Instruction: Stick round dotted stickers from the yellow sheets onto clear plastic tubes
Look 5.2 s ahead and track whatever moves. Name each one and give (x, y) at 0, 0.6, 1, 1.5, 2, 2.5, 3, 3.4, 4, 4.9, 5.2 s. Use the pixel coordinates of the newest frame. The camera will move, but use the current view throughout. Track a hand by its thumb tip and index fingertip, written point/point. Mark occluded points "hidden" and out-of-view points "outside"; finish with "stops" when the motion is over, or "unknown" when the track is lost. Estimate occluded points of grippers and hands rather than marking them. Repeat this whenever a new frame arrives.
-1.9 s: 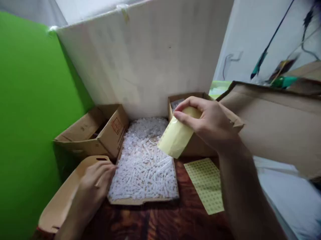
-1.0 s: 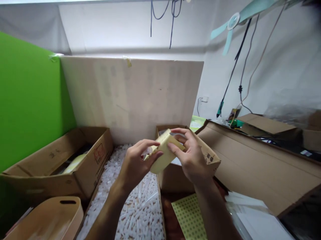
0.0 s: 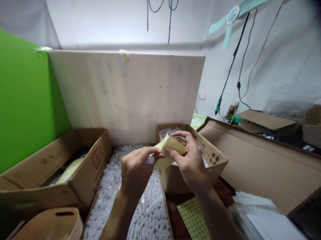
yellow sticker sheet: (167, 151) (168, 156) (169, 154) (170, 158) (171, 160) (169, 161) (168, 165) (165, 167) (168, 168) (176, 181) (178, 182)
clear plastic tube: (149, 160) (148, 162) (148, 163) (150, 164) (151, 163) (147, 164) (150, 166) (143, 158) (148, 159) (160, 161) (162, 162)
left hand: (163, 155)/(160, 154) (161, 155)/(162, 154) (162, 153)/(163, 152) (162, 155)/(164, 154) (156, 154)/(162, 159) (161, 156)/(163, 159) (158, 158)/(159, 162) (156, 150)/(154, 155) (161, 150)/(160, 156) (161, 156)/(164, 163) (161, 156)/(165, 163)
right hand: (165, 147)/(172, 137) (168, 148)/(173, 137) (170, 147)/(175, 138) (170, 147)/(175, 138) (168, 150)/(173, 139) (170, 149)/(175, 139) (168, 150)/(172, 140) (168, 152)/(165, 152) (166, 153)/(166, 157) (165, 161)/(168, 167) (168, 163)/(170, 168)

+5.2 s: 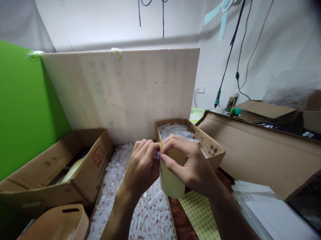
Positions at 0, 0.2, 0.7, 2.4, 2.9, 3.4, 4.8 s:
yellow sticker sheet: (173, 173) (174, 175) (174, 177) (185, 239) (185, 239) outside (160, 130)
clear plastic tube: (156, 155) (157, 155) (157, 155) (154, 156) (98, 217) outside hidden
left hand: (157, 150)/(161, 157) (157, 151)/(162, 155) (157, 151)/(163, 154) (162, 155)/(166, 153) unknown
right hand: (162, 155)/(164, 160) (163, 156)/(165, 161) (163, 156)/(166, 162) (165, 152)/(173, 153) (157, 198)/(166, 201) outside (167, 133)/(172, 119)

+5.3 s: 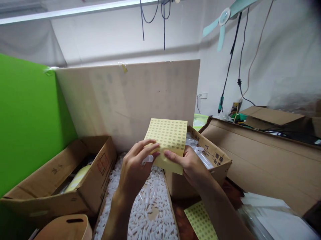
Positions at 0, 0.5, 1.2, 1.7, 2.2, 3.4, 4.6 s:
yellow sticker sheet: (168, 143) (170, 145) (171, 148) (170, 149) (175, 151) (168, 163) (168, 169)
clear plastic tube: (148, 159) (147, 158) (153, 165) (150, 164) (152, 167) (149, 164) (155, 162)
left hand: (155, 152)/(161, 146) (160, 155)/(161, 152) (150, 156)/(161, 157) (150, 156)/(160, 157) (149, 160)/(161, 159) (156, 156)/(160, 155) (153, 155)/(158, 156)
right hand: (164, 151)/(159, 144) (163, 156)/(157, 148) (163, 156)/(161, 149) (163, 156)/(160, 148) (164, 157)/(160, 150) (166, 157)/(165, 159) (163, 164)/(162, 170)

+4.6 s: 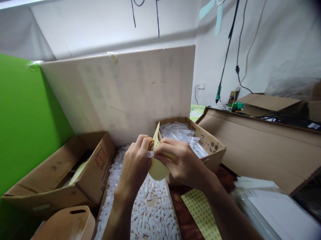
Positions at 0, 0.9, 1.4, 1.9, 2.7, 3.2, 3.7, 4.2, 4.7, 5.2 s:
yellow sticker sheet: (159, 159) (156, 160) (157, 161) (157, 160) (162, 162) (168, 152) (162, 161) (161, 159) (165, 153) (165, 141)
right hand: (156, 155)/(155, 161) (156, 153)/(155, 160) (155, 152)/(154, 159) (155, 153)/(153, 159) (155, 154)/(159, 156) (168, 142)/(168, 144) (159, 150)/(160, 153) (165, 152)/(156, 152) (173, 151)/(161, 146) (176, 141)/(169, 135)

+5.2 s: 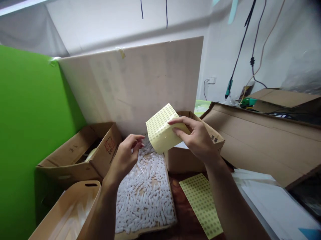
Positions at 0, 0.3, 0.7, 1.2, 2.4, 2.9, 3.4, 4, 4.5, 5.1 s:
yellow sticker sheet: (164, 129) (169, 125) (163, 129) (167, 123) (163, 128) (164, 131) (162, 136) stops
clear plastic tube: hidden hidden hidden (143, 143) (146, 139) (147, 140) (148, 143) (147, 142) (149, 147) (149, 145)
left hand: (143, 143)/(146, 140) (147, 146)/(147, 147) (154, 163)/(151, 162) (144, 148)/(143, 147) (153, 137)/(154, 134) (152, 137)/(155, 135) (150, 139)/(154, 137) (151, 138)/(155, 135) (150, 138)/(153, 140) (148, 139)/(155, 139)
right hand: (174, 129)/(168, 124) (176, 126)/(172, 121) (169, 129)/(168, 124) (171, 129)/(170, 125) (167, 135)/(154, 130) (165, 133)/(155, 130) (166, 134)/(154, 131) (166, 132)/(155, 131) (166, 133)/(155, 133) (165, 134)/(154, 134)

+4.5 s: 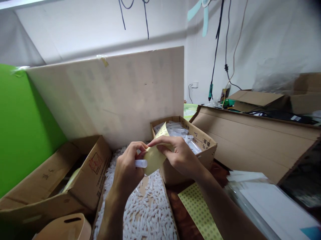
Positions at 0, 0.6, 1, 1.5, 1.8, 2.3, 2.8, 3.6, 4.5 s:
yellow sticker sheet: (156, 151) (156, 149) (155, 144) (154, 135) (152, 129) (154, 128) (155, 130) (153, 130) (150, 132)
clear plastic tube: (141, 163) (141, 162) (138, 164) (135, 156) (137, 156) (134, 159) (129, 159) (131, 157) (135, 155)
left hand: (141, 153)/(145, 155) (140, 154)/(148, 153) (143, 153)/(145, 152) (143, 147)/(144, 146) (142, 147)/(143, 145) (144, 146)/(142, 142) (144, 144)/(141, 142) (147, 146)/(143, 145) (141, 148)/(142, 149)
right hand: (159, 146)/(147, 147) (158, 147)/(146, 148) (158, 145)/(147, 146) (157, 144)/(146, 142) (155, 143)/(146, 143) (157, 148)/(148, 144) (153, 146)/(155, 144) (153, 146)/(158, 143) (152, 147)/(157, 146)

